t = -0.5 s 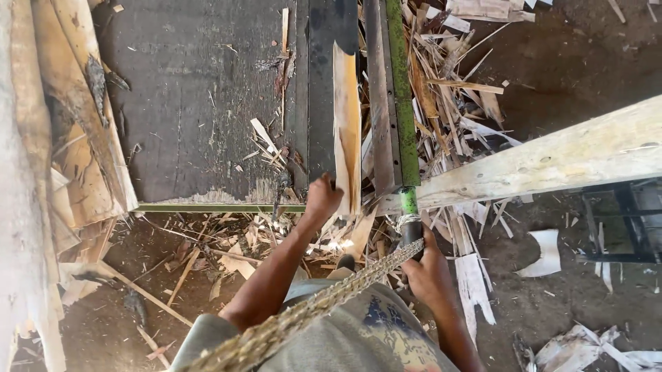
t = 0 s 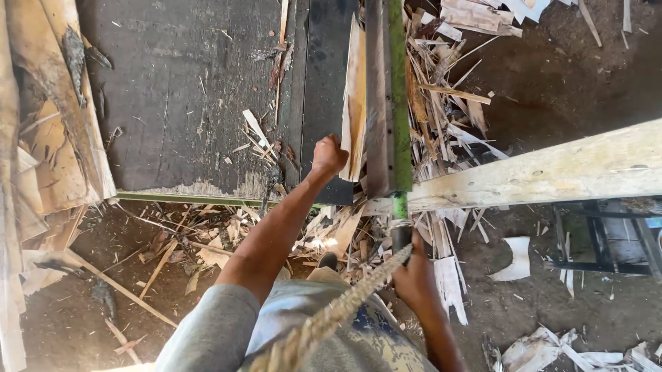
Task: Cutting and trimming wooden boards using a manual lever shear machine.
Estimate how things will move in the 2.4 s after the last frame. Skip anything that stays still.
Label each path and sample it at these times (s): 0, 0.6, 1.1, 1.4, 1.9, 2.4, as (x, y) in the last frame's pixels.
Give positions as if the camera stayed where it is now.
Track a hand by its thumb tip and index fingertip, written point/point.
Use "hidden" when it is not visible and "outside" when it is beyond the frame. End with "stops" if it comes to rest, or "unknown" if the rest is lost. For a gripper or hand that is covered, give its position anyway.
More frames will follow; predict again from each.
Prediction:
thin pale wood veneer strip: (355, 99) (349, 99) (351, 100) (345, 104) (329, 97) (330, 99)
green shear lever with steel blade: (393, 124) (397, 122) (380, 127) (391, 128) stops
left hand: (340, 150)/(339, 145) (339, 157)/(335, 151) (339, 156)/(333, 151) (330, 163)/(323, 157) (321, 166)/(306, 148) (319, 163)/(316, 158)
right hand: (395, 258)/(408, 227) (387, 253)/(415, 221) (369, 249)/(387, 232) (378, 253)/(392, 237) (381, 254)/(399, 235) (380, 252)/(400, 231)

